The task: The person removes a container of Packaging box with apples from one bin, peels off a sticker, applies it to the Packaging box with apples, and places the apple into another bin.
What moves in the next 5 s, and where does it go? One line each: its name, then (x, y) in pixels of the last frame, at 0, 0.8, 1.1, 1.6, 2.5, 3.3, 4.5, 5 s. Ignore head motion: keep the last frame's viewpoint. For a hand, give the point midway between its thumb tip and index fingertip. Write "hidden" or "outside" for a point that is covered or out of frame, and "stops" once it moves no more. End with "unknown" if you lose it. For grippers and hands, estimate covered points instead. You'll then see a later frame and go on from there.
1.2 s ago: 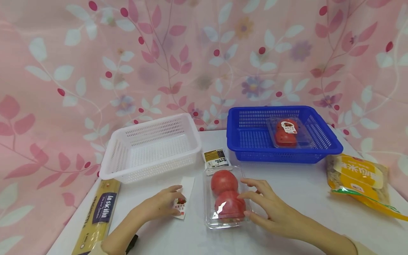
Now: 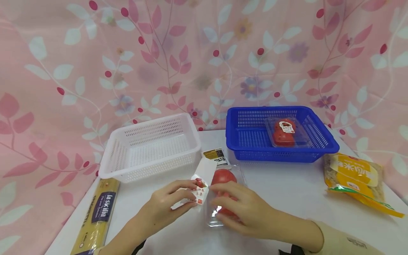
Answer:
red and white fruit sticker: (199, 190) (215, 198) (215, 197) (209, 193) (210, 197) (209, 203) (226, 177) (225, 175)
white backing paper strip: (202, 179) (210, 194) (211, 192) (212, 184) (216, 182) (211, 186) (191, 188) (169, 204)
left hand: (194, 205) (210, 205) (210, 204) (210, 194) (212, 197) (211, 204) (194, 200) (175, 203)
right hand: (212, 213) (212, 206) (215, 205) (216, 209) (217, 214) (214, 214) (236, 184) (232, 184)

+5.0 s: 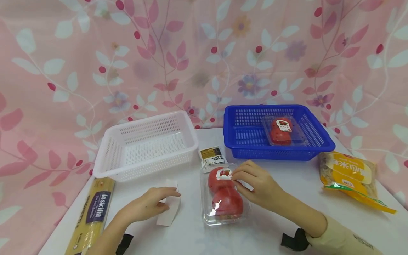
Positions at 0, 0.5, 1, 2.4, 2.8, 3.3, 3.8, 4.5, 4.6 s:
red and white fruit sticker: (224, 174) (222, 178) (223, 181) hidden hidden hidden hidden (222, 187) (221, 187)
left hand: (173, 203) (178, 199) (206, 192) (225, 198) (226, 198) (227, 199) (229, 199) (222, 195) (220, 196)
right hand: (231, 183) (227, 186) (228, 192) (220, 203) (219, 208) (219, 210) (219, 211) (227, 218) (230, 211)

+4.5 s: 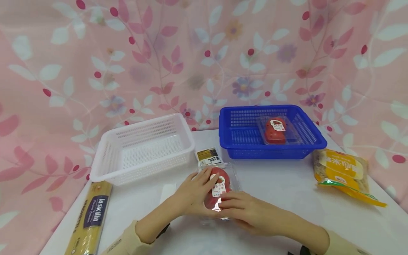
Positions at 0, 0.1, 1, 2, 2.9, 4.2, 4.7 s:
clear plastic box of red fruit: (217, 192) (218, 192) (221, 191) (233, 174) (248, 120) (245, 131) (244, 132)
red and white fruit sticker: (219, 186) (218, 187) (220, 185) (232, 166) (248, 112) (245, 123) (244, 125)
left hand: (219, 194) (217, 195) (218, 201) (230, 188) (247, 127) (245, 134) (243, 140)
right hand: (224, 217) (227, 210) (227, 205) (240, 186) (255, 123) (250, 131) (249, 134)

